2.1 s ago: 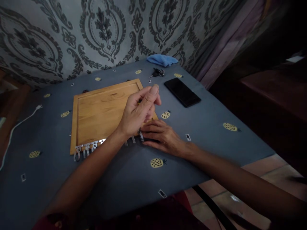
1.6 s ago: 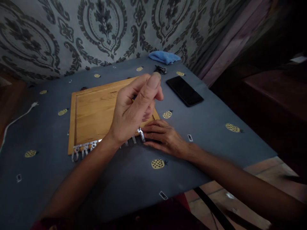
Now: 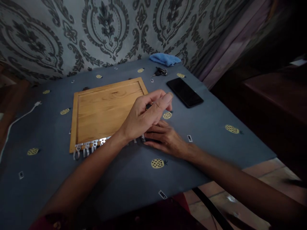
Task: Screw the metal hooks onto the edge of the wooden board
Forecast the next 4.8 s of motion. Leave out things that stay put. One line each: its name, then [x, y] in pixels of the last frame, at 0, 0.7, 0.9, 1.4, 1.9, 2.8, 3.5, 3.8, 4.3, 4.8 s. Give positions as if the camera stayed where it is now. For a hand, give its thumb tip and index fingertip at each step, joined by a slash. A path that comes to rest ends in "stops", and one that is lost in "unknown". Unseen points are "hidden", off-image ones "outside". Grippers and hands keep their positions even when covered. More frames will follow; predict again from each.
yellow and black screwdriver: [148, 107] [136, 102] [139, 105] [146, 108] [143, 108] [140, 108] [135, 105] [139, 107] [142, 109] [145, 111]
left hand: [177, 92]/[168, 113] [166, 80]/[156, 106] [167, 88]/[159, 110] [177, 95]/[165, 116] [169, 90]/[159, 113] [168, 88]/[160, 112] [158, 86]/[153, 108] [164, 90]/[156, 111] [169, 95]/[159, 115] [174, 95]/[162, 117]

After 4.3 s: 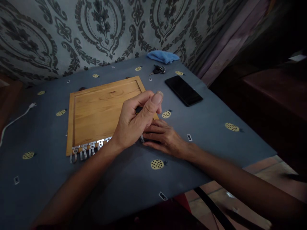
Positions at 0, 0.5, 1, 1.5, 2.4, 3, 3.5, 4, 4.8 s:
yellow and black screwdriver: [139, 110] [142, 112] [144, 111] [143, 108] [142, 103] [141, 100] [140, 100] [133, 96] [139, 103]
left hand: [167, 94]/[157, 116] [172, 95]/[160, 118] [177, 97]/[166, 115] [169, 92]/[159, 104] [165, 88]/[160, 100] [163, 87]/[157, 97] [160, 87]/[156, 97] [159, 78]/[155, 94] [164, 89]/[157, 102]

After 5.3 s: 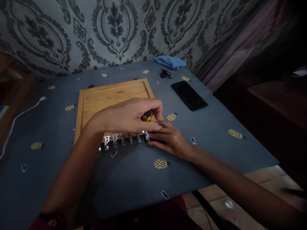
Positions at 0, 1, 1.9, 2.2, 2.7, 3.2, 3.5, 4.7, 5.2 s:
yellow and black screwdriver: [148, 116] [153, 122] [157, 117] [154, 112] [151, 110] [155, 114] [155, 114] [152, 117] [153, 117]
left hand: [160, 126]/[157, 123] [149, 128]/[150, 127] [155, 121]/[150, 121] [153, 116]/[148, 115] [151, 114]/[149, 114] [154, 117]/[154, 118] [155, 118]/[153, 118] [155, 122]/[163, 113] [159, 124]/[157, 116]

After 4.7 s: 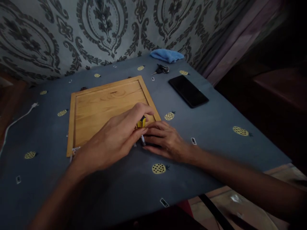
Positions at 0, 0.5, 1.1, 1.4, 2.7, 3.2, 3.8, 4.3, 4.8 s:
yellow and black screwdriver: [141, 123] [144, 122] [144, 122] [144, 123] [142, 114] [144, 121] [149, 125] [153, 129] [152, 131]
left hand: [145, 128]/[154, 118] [151, 129]/[148, 121] [150, 127]/[152, 121] [150, 129]/[150, 124] [168, 96]/[154, 114] [164, 96]/[159, 103] [168, 89]/[164, 109] [177, 83]/[165, 104] [165, 98]/[164, 113]

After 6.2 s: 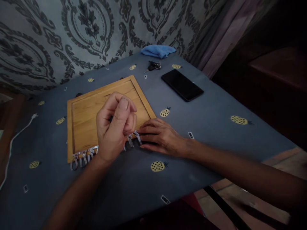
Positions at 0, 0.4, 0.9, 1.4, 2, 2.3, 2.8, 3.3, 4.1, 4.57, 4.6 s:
yellow and black screwdriver: hidden hidden hidden [122, 120] [128, 119] [130, 117] [124, 120] [117, 123] [125, 131] [122, 125] [122, 124]
left hand: [133, 93]/[135, 115] [134, 97]/[138, 115] [142, 106]/[147, 120] [139, 101]/[145, 116] [148, 95]/[150, 113] [156, 99]/[156, 120] [132, 92]/[131, 114] [139, 103]/[141, 119] [132, 91]/[132, 108] [138, 96]/[135, 110] [138, 96]/[136, 110]

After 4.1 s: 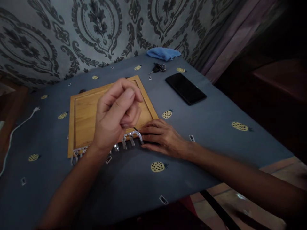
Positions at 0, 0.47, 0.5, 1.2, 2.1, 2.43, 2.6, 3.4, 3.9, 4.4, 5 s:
yellow and black screwdriver: [134, 128] [131, 122] [131, 121] [128, 114] [128, 116] [128, 117] [127, 117] [132, 117] [134, 114] stops
left hand: [144, 89]/[142, 106] [149, 95]/[144, 109] [149, 95]/[144, 109] [151, 96]/[151, 111] [150, 97]/[151, 115] [150, 98]/[151, 116] [150, 96]/[151, 116] [158, 105]/[157, 122] [158, 97]/[156, 115] [149, 117]/[150, 116] [143, 121]/[141, 117]

